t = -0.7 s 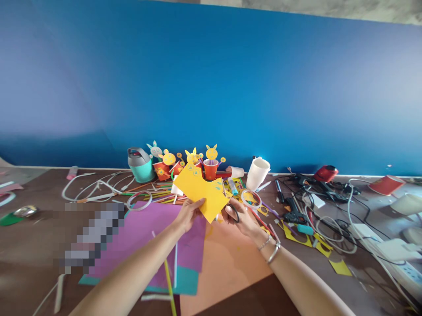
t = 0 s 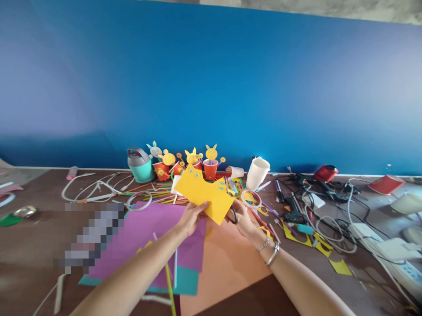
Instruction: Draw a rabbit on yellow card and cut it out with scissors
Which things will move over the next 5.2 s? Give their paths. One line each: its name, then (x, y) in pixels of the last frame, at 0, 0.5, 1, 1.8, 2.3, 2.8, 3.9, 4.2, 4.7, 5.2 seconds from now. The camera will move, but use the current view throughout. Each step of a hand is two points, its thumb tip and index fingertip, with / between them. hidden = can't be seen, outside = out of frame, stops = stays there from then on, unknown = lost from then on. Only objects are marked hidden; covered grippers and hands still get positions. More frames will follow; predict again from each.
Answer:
yellow card with blue drawings: (205, 195) (202, 193) (200, 190) (200, 191) (201, 191) (201, 191) (200, 187) stops
black-handled scissors: (233, 213) (232, 212) (230, 205) stops
left hand: (210, 203)/(210, 200) (209, 202)/(208, 199) (206, 201)/(205, 199) (206, 201)/(205, 196) (205, 200)/(205, 195) (205, 200)/(205, 196) (203, 197)/(201, 193) stops

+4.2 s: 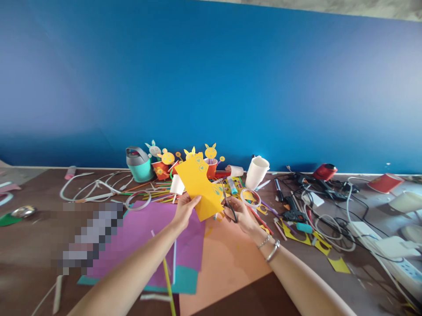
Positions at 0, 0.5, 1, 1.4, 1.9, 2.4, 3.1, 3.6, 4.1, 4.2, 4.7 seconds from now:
left hand: (202, 196)/(201, 192) (201, 196)/(200, 192) (200, 195)/(198, 190) (199, 194)/(197, 188) (197, 192)/(196, 189) (196, 191)/(194, 190) (194, 190)/(192, 187) (193, 189)/(190, 184) (192, 188)/(189, 182) stops
right hand: (222, 210)/(224, 207) (222, 210)/(224, 207) (221, 209)/(223, 208) (221, 210)/(222, 208) (220, 211)/(222, 209) (220, 213)/(222, 209) (219, 212)/(220, 212) (220, 213)/(220, 213) (220, 215)/(219, 215) stops

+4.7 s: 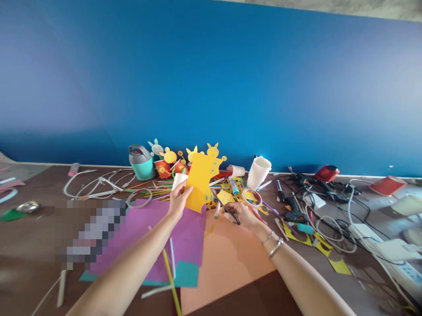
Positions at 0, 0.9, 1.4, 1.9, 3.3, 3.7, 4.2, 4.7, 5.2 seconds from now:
left hand: (193, 187)/(191, 179) (192, 187)/(190, 183) (193, 187)/(188, 185) (195, 188)/(191, 187) (196, 189)/(191, 187) (195, 188)/(191, 187) (195, 188)/(191, 187) (197, 190)/(193, 188) (198, 190)/(195, 188)

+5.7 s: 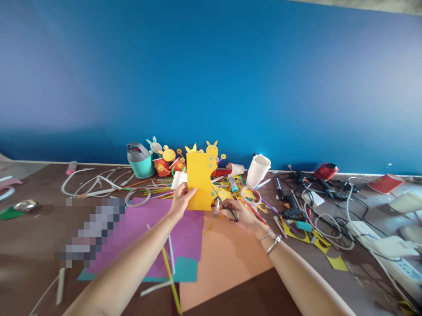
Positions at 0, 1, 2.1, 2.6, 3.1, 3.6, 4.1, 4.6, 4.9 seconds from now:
left hand: (196, 189)/(193, 187) (197, 189)/(194, 187) (198, 190)/(196, 186) (199, 191)/(197, 186) (200, 192)/(198, 185) (201, 193)/(199, 185) (202, 193)/(199, 187) stops

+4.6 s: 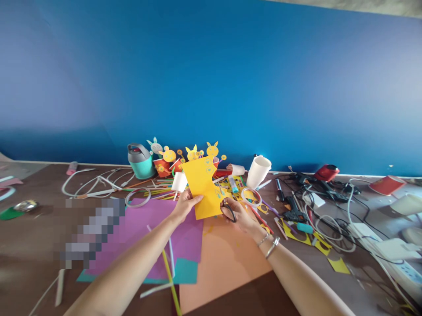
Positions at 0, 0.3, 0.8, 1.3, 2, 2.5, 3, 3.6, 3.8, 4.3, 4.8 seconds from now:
yellow card with blue drawings: (202, 188) (203, 188) (203, 187) (203, 187) (202, 187) (199, 184) (192, 179) (195, 180) (195, 180) (205, 189) (207, 191)
left hand: (204, 196)/(202, 189) (204, 196)/(202, 189) (204, 195)/(201, 189) (203, 195)/(200, 188) (202, 194)/(200, 188) (200, 193)/(198, 187) (190, 187)/(188, 186) (192, 188)/(190, 189) (192, 188)/(190, 189) (199, 193)/(199, 191) (202, 195)/(201, 193)
right hand: (221, 208)/(224, 209) (222, 208)/(223, 209) (220, 208)/(222, 209) (220, 209)/(222, 209) (220, 211)/(222, 209) (221, 210)/(222, 210) (224, 213)/(225, 213) (230, 210)/(230, 211) (230, 211)/(231, 212) (229, 214)/(230, 214) (228, 217)/(227, 217)

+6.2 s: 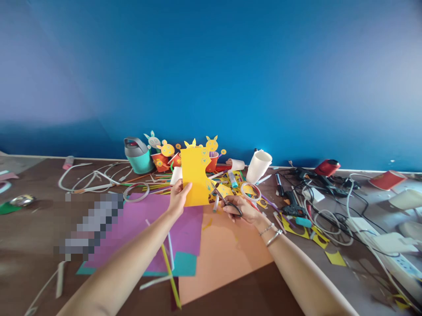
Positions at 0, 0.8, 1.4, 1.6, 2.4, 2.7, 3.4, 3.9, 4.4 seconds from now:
yellow card with blue drawings: (195, 176) (203, 184) (195, 177) (199, 180) stops
left hand: (193, 184)/(191, 183) (202, 192)/(202, 185) (196, 186)/(194, 178) (198, 188)/(196, 182) (199, 188)/(196, 182) (199, 188)/(196, 182) (202, 190)/(200, 184) stops

